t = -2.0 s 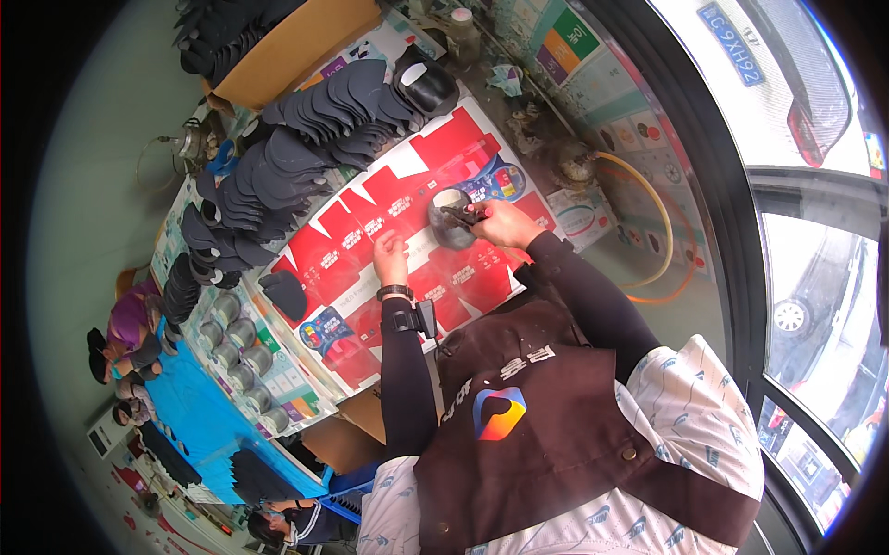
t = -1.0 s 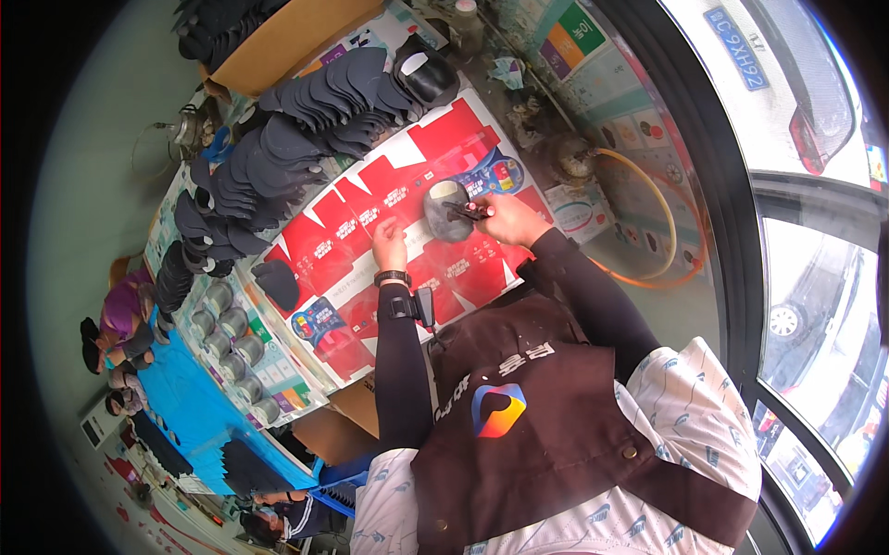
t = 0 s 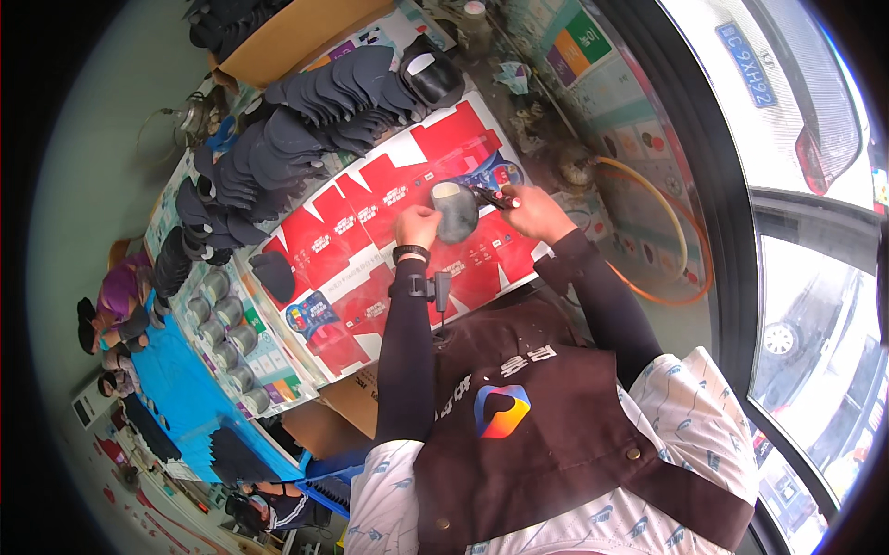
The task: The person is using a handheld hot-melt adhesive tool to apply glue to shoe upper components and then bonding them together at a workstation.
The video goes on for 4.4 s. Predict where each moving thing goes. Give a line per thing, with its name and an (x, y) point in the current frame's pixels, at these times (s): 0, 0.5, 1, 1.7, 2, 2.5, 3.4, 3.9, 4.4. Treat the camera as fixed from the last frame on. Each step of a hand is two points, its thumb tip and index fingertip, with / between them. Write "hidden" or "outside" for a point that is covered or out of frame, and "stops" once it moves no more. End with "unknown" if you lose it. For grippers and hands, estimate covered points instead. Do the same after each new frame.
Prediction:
black glue spray gun: (497, 198) (521, 191) (454, 223) (450, 265) (486, 275) (492, 235) (501, 181) (487, 186) (486, 180)
dark shoe piece with white patch: (453, 212) (383, 252) (269, 372) (258, 369) stops
dark shoe piece with white patch: (272, 275) (272, 275) (272, 275) (270, 269) (267, 290) (406, 275) (466, 178) (462, 193) (465, 192)
left hand: (437, 213)/(430, 216) (374, 258)/(374, 257) (277, 384)/(273, 381) (290, 276)/(253, 291) (287, 285)/(257, 293) (390, 272)/(395, 277) (456, 177)/(445, 180) (445, 198)/(437, 193) (448, 197)/(442, 192)
right hand: (505, 210)/(504, 199) (537, 213)/(522, 202) (470, 244)/(457, 229) (464, 296)/(454, 275) (496, 300)/(488, 284) (501, 257)/(496, 236) (510, 205)/(512, 196) (491, 198)/(493, 189) (495, 195)/(492, 179)

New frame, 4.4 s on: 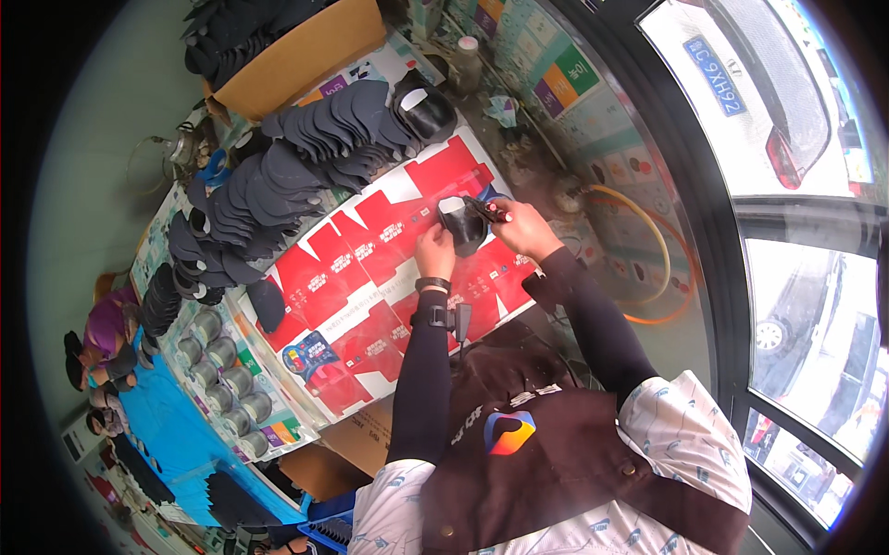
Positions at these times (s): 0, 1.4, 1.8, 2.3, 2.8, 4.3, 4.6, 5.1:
black glue spray gun: (488, 211) (499, 231) (504, 239) (514, 228) (513, 232) (487, 209) (489, 222) (493, 234)
left hand: (446, 230)/(439, 225) (439, 231)/(433, 224) (440, 233)/(436, 226) (448, 231)/(441, 223) (447, 232)/(440, 224) (392, 241)/(387, 233) (397, 239)/(395, 232) (410, 233)/(413, 232)
right hand: (497, 225)/(492, 210) (499, 233)/(498, 230) (506, 250)/(504, 242) (520, 239)/(514, 227) (517, 245)/(517, 234) (486, 230)/(482, 227) (491, 241)/(487, 236) (495, 244)/(492, 243)

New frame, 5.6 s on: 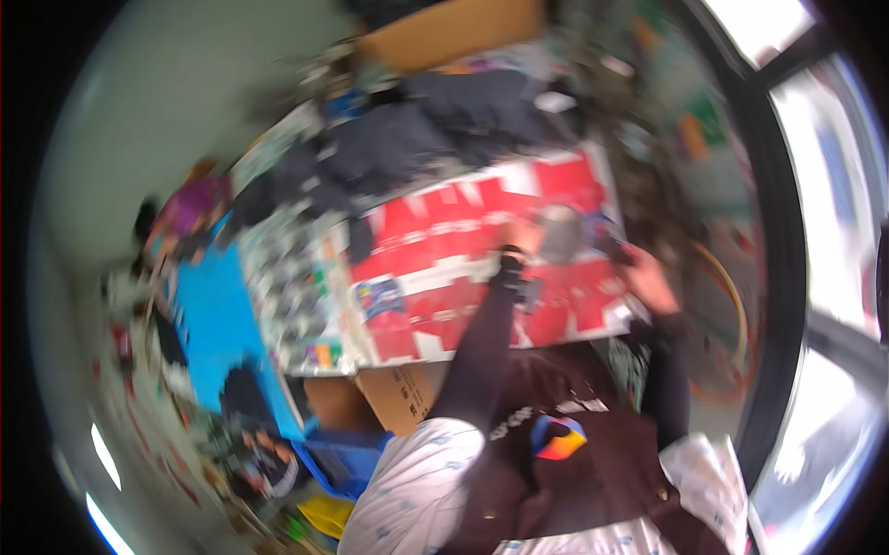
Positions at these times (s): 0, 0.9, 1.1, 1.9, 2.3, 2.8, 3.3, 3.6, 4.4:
black glue spray gun: (613, 247) (614, 251) (647, 262) (627, 270) (616, 274) stops
dark shoe piece with white patch: (322, 315) (322, 315) (322, 315) (322, 315) (322, 315) (322, 315) (316, 315) (311, 323) (266, 326)
dark shoe piece with white patch: (558, 233) (333, 356) (330, 345) (337, 342) (337, 342) (337, 342) (331, 342) (328, 349) (284, 344)
printed sheet holding glued pieces: (299, 298) (299, 298) (299, 298) (299, 298) (299, 298) (299, 298) (298, 291) (291, 303) (248, 319)
left hand: (535, 227)/(534, 234) (346, 360)/(343, 358) (335, 353)/(335, 353) (326, 372)/(327, 371) (307, 350)/(303, 346) (306, 335)/(310, 337) (305, 339)/(308, 330) (314, 352)/(313, 343) (305, 367)/(303, 359)
right hand: (619, 268)/(612, 256) (634, 280)/(638, 262) (650, 276)/(666, 255) (391, 310)/(386, 300) (378, 313)/(381, 311) (412, 318)/(413, 313) (376, 318)/(387, 305) (365, 315)/(375, 311) (334, 293)/(334, 287)

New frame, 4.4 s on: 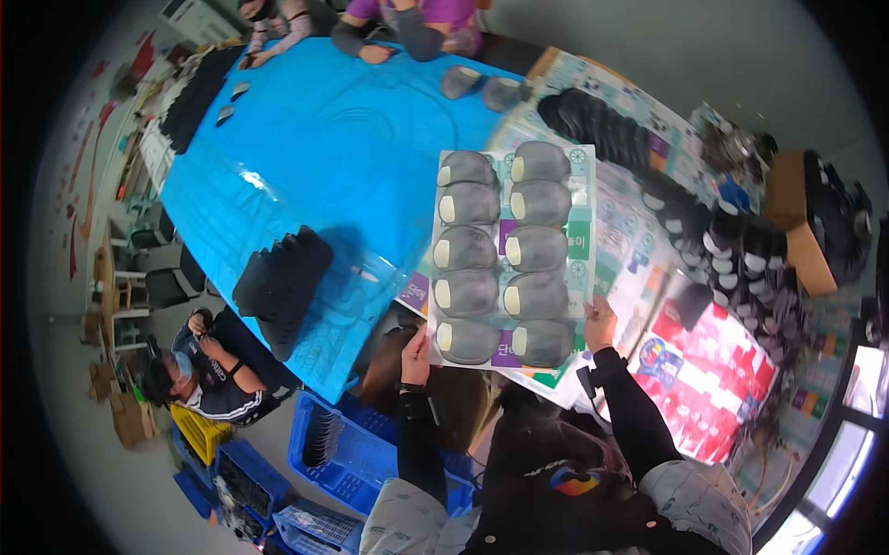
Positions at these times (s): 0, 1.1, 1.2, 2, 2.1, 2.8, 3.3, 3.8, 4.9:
dark shoe piece with white patch: (536, 296) (355, 179) (378, 170) (573, 276) (573, 276) hidden hidden hidden hidden
dark shoe piece with white patch: (542, 343) (382, 196) (404, 188) (587, 291) (587, 291) hidden hidden hidden hidden
small stack of dark shoe pieces: (687, 301) (687, 301) (687, 301) (679, 291) (683, 310) (702, 432) (794, 354) (792, 343) hidden
printed sheet holding glued pieces: (506, 253) (330, 192) (350, 180) (292, 123) stops
left hand: (423, 341)/(424, 327) (331, 265)/(330, 264) (343, 260)/(339, 259) (671, 311)/(658, 279) (678, 324)/(667, 308) (692, 430)/(685, 420) (616, 418)/(611, 398) (579, 470)/(577, 458) (559, 476)/(556, 465)
right hand: (581, 302)/(585, 297) (497, 244)/(500, 221) (567, 306)/(568, 288) (702, 528)/(707, 523) (705, 519)/(709, 514) (705, 442)/(716, 429) (795, 367)/(797, 364) (794, 355)/(798, 351) (769, 436)/(768, 440)

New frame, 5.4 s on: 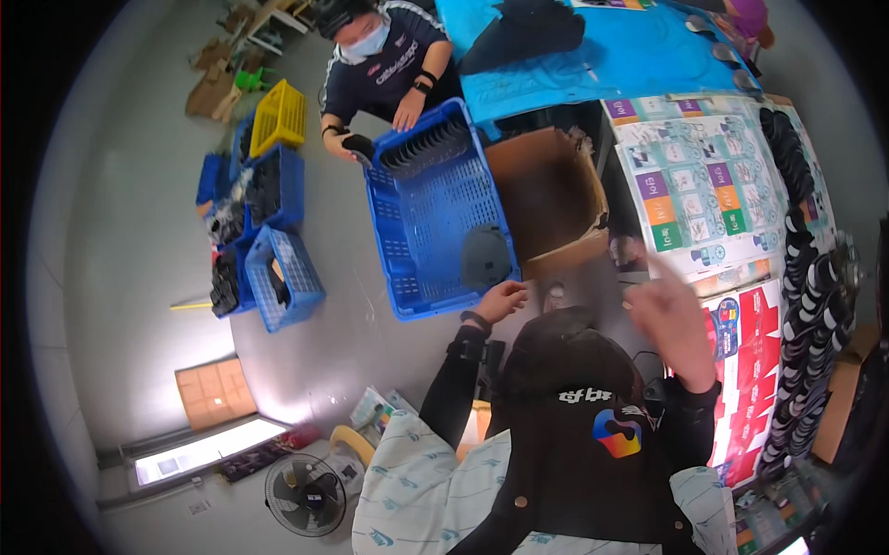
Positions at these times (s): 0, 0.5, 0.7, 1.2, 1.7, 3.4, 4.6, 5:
left hand: (522, 293)/(524, 289) (477, 265)/(462, 266) (480, 260)/(481, 274) (344, 405)/(364, 381) (308, 376)/(310, 369) (421, 309)/(433, 304) (560, 214)/(520, 174) (490, 125)/(452, 99)
right hand: (644, 291)/(649, 244) (614, 285)/(618, 273) (611, 283)/(609, 276) (422, 308)/(420, 311) (330, 335)/(334, 336) (341, 483)/(316, 483) (706, 322)/(711, 298) (622, 107)/(619, 104)

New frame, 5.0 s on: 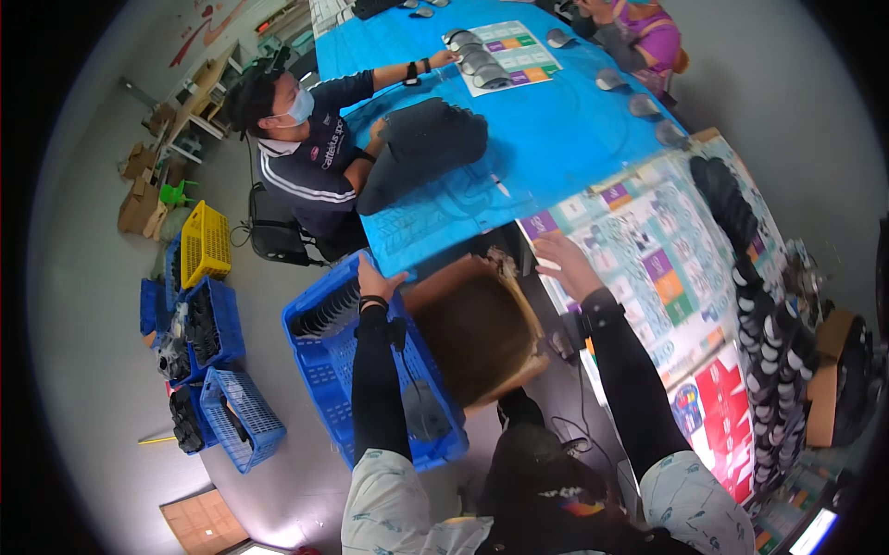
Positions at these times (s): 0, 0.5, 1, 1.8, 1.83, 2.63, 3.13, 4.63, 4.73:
long stack of black fabric pieces: (422, 150) (430, 142) (430, 143) (429, 145) (429, 144) (428, 151) (441, 179) stops
left hand: (408, 273)/(363, 249) (386, 207)/(365, 176) (391, 201)/(376, 173) (395, 198)/(385, 175) (396, 199)/(387, 177) (399, 205)/(391, 188) (404, 239)/(399, 212) (424, 156)/(394, 175) (429, 153)/(399, 175)
right hand: (550, 246)/(546, 235) (484, 146)/(490, 134) (475, 152)/(474, 141) (477, 156)/(471, 151) (476, 157)/(470, 152) (476, 166)/(471, 158) (489, 191)/(482, 179) (477, 143)/(492, 149) (474, 145)/(488, 155)

